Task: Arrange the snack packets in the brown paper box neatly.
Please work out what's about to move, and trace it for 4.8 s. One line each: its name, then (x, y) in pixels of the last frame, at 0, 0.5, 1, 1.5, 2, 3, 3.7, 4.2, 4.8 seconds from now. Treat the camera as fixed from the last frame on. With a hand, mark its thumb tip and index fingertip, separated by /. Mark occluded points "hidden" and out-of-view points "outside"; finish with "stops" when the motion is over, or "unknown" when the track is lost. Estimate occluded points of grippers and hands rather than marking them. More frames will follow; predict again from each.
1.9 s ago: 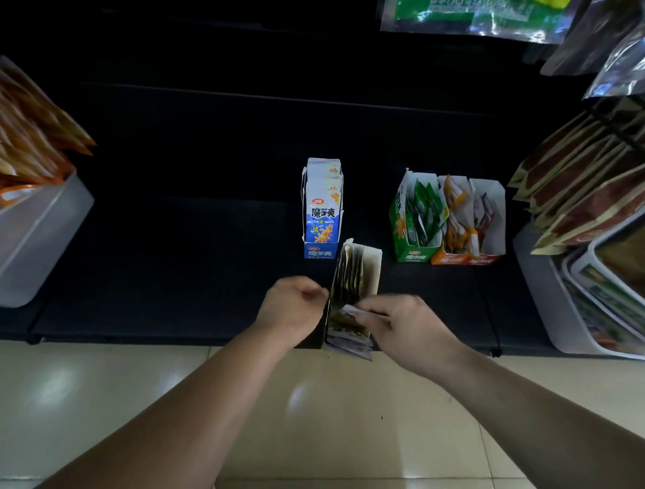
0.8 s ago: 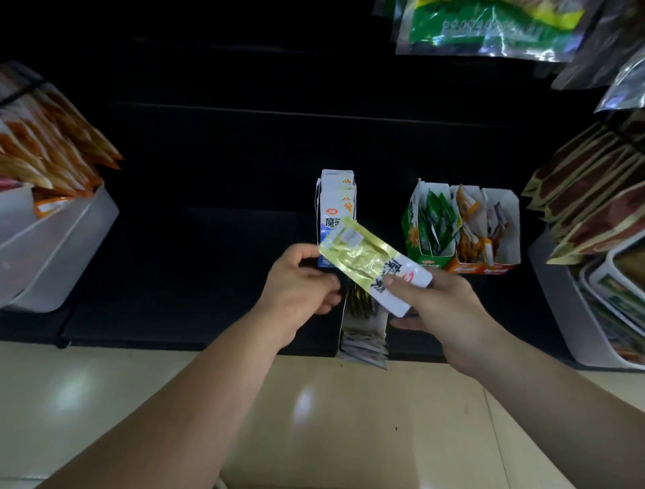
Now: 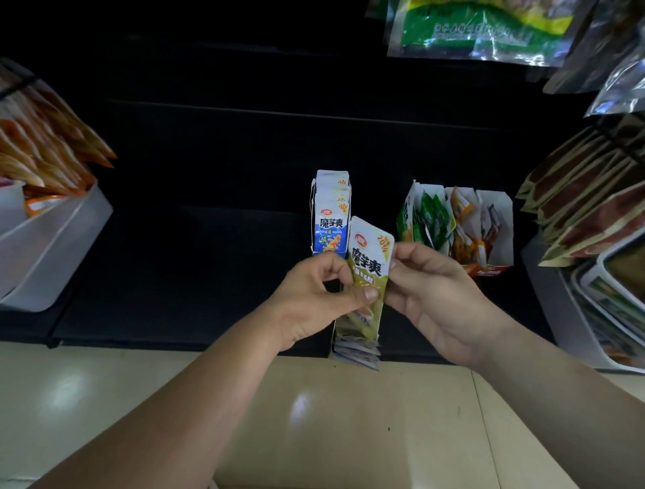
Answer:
gold and white snack packet: (368, 276) (368, 300) (357, 328) hidden hidden hidden hidden hidden hidden
gold and white snack packet: hidden hidden hidden (349, 280) (343, 256) (367, 304) hidden hidden hidden
gold and white snack packet: hidden hidden hidden hidden hidden hidden (351, 284) (374, 287) (366, 275)
left hand: (376, 296)/(350, 290) (332, 305)/(349, 311) (328, 303)/(333, 299) (349, 281)/(350, 284) (324, 244)/(328, 245) (332, 281)/(339, 276) (343, 280)/(349, 286) (354, 273)/(364, 270) (340, 287)/(333, 280)
right hand: (385, 264)/(373, 256) (384, 286)/(383, 289) (374, 322)/(371, 330) (367, 323)/(358, 315) (367, 305)/(364, 285) (378, 295)/(370, 294) (371, 311)/(367, 296) (389, 283)/(379, 278) (394, 280)/(401, 259)

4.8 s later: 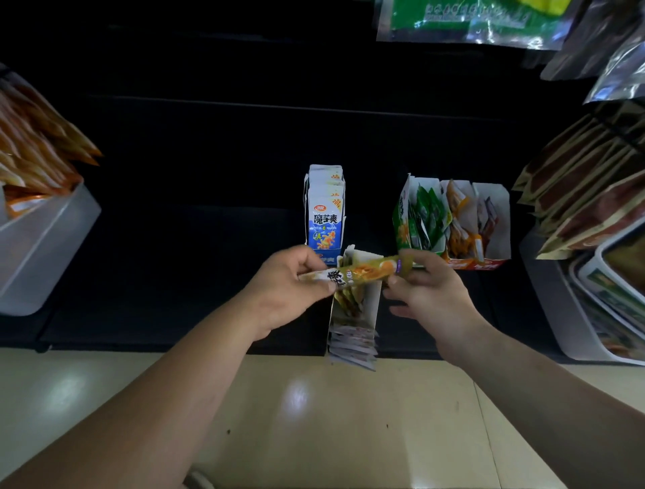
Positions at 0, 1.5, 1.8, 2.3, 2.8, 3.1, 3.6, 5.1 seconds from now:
gold and white snack packet: hidden (361, 259) (383, 254) (353, 316) hidden hidden hidden hidden
gold and white snack packet: hidden hidden hidden (350, 284) (353, 281) (352, 264) (368, 285) hidden
orange and white snack packet: hidden hidden hidden hidden hidden hidden (346, 274) (367, 259)
left hand: (334, 284)/(326, 278) (323, 239)/(319, 235) (327, 284)/(335, 276) (332, 270)/(339, 276) (339, 281)/(331, 294) (325, 251)/(330, 262) (318, 284)/(327, 273) (365, 259)/(372, 264)
right hand: (389, 277)/(396, 255) (381, 281)/(388, 286) (406, 254)/(406, 252) (367, 314)/(359, 321) (384, 298)/(372, 304) (377, 283)/(381, 277) (402, 273)/(390, 269) (360, 279)/(362, 248)

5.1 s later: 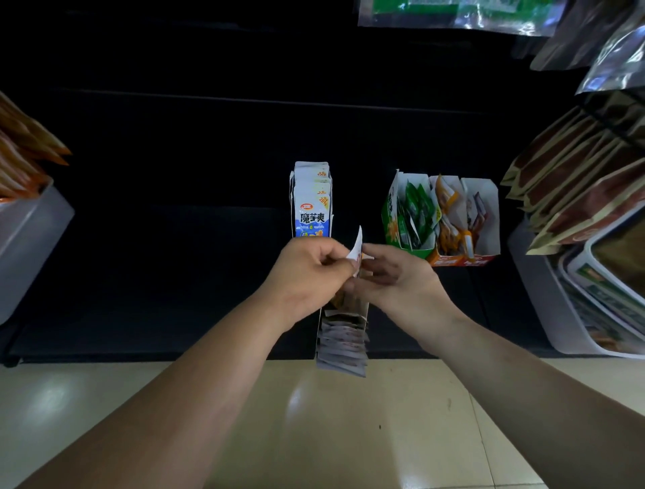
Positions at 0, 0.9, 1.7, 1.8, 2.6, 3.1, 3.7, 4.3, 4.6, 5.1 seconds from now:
orange and white snack packet: (355, 260) (351, 277) hidden hidden hidden hidden hidden hidden hidden hidden
gold and white snack packet: hidden hidden (336, 282) (336, 281) (339, 267) (337, 269) (357, 291) (347, 309) stops
gold and white snack packet: hidden hidden hidden hidden hidden hidden (403, 255) (377, 266) (367, 264) (355, 259)
left hand: (352, 260)/(360, 265) (328, 275)/(327, 269) (320, 278)/(325, 274) (319, 276)/(324, 275) (309, 251)/(313, 249) (313, 258)/(316, 255) (345, 266)/(353, 272) (356, 278)/(333, 235) (327, 254)/(336, 251) (324, 247)/(315, 218)
right hand: (347, 282)/(349, 248) (364, 241)/(363, 234) (334, 349)/(338, 316) (337, 333)/(342, 314) (369, 285)/(368, 261) (363, 280)/(360, 276) (424, 253)/(426, 215) (420, 281)/(403, 260) (417, 264)/(413, 258) (390, 276)/(391, 254)

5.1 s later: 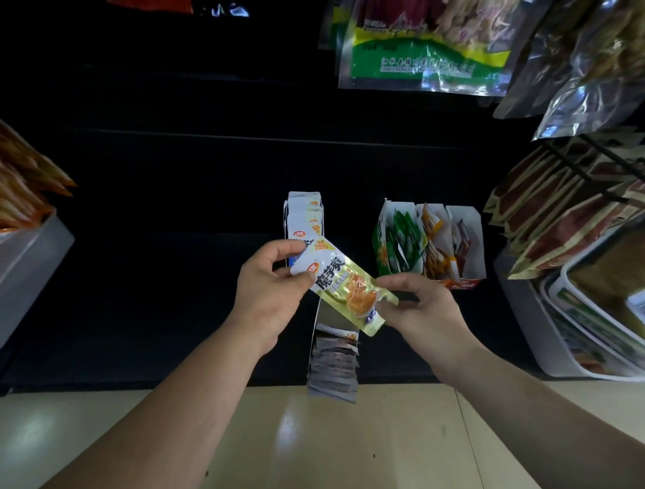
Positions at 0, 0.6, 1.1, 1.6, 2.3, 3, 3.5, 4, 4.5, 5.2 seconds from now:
brown paper box: (336, 329) (336, 329) (336, 329) (336, 329) (336, 329) (336, 329) (345, 308) (349, 305) stops
gold and white snack packet: (344, 285) (344, 289) (339, 317) (340, 301) (342, 306) hidden hidden hidden hidden hidden
left hand: (314, 275)/(306, 248) (321, 299)/(318, 277) (328, 304)/(315, 315) (308, 310)/(325, 288) (335, 373)/(335, 326) (310, 320)/(323, 292) (337, 313)/(340, 262) (325, 323)/(336, 316) (341, 320)/(346, 310) (347, 315)/(343, 295)
right hand: (377, 302)/(377, 281) (352, 285)/(349, 276) (364, 307)/(353, 294) (358, 288)/(368, 301) (373, 348)/(366, 314) (347, 331)/(363, 311) (351, 286)/(354, 292) (371, 284)/(370, 270) (365, 289)/(362, 293) (369, 297)/(360, 294)

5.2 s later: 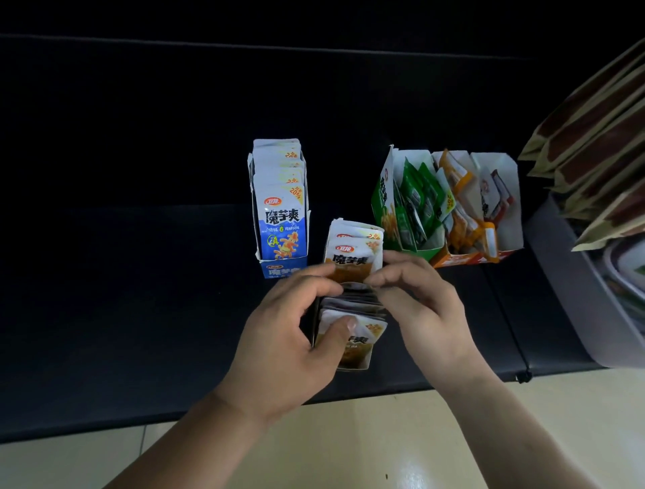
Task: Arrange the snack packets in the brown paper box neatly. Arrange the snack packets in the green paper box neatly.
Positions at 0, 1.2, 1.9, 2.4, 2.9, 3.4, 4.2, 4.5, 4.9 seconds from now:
brown paper box: (350, 299) (350, 299) (350, 299) (350, 303) (351, 268) (347, 220) (342, 209) stops
orange and white snack packet: (354, 266) (345, 289) (347, 273) (472, 191) (422, 269) (406, 284) (439, 301) (481, 216) (488, 208)
left hand: (350, 323)/(342, 292) (346, 328)/(338, 309) (342, 315)/(338, 295) (366, 344)/(358, 309) (358, 324)/(365, 273) (367, 301)/(374, 272) (428, 294)/(436, 289) (480, 207)/(487, 206) (430, 255)/(437, 243)
right hand: (382, 292)/(367, 289) (361, 284)/(356, 286) (368, 265)/(363, 261) (567, 145)/(558, 158) (488, 240)/(478, 247) (457, 251)/(451, 254) (485, 260)/(488, 249) (485, 273)/(488, 243) (502, 221)/(513, 201)

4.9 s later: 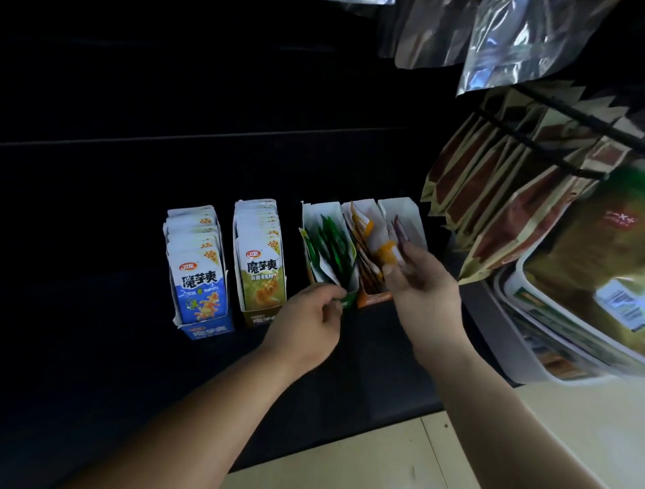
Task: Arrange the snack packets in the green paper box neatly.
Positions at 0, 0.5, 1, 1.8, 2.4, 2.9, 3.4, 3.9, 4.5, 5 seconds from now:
green paper box: (329, 252) (329, 252) (326, 314) (305, 351) (305, 351) (300, 352) (302, 352) (301, 350) (296, 344) (296, 334)
green and white snack packet: hidden hidden hidden hidden hidden hidden (280, 348) (280, 342) (266, 334) (278, 337)
left hand: (337, 303)/(346, 290) (329, 317)/(334, 284) (313, 360)/(320, 371) (295, 386)/(274, 380) (283, 343)/(286, 332) (289, 374)/(286, 324) (252, 387)/(258, 374) (274, 383)/(265, 380) (249, 344)/(237, 365) (288, 387)/(295, 389)
right hand: (390, 267)/(397, 249) (369, 318)/(364, 310) (339, 348)/(341, 313) (318, 334)/(332, 341) (317, 352)/(324, 327) (306, 396)/(312, 332) (304, 350)/(320, 339) (286, 370)/(319, 334) (288, 361)/(315, 339) (288, 344)/(281, 356)

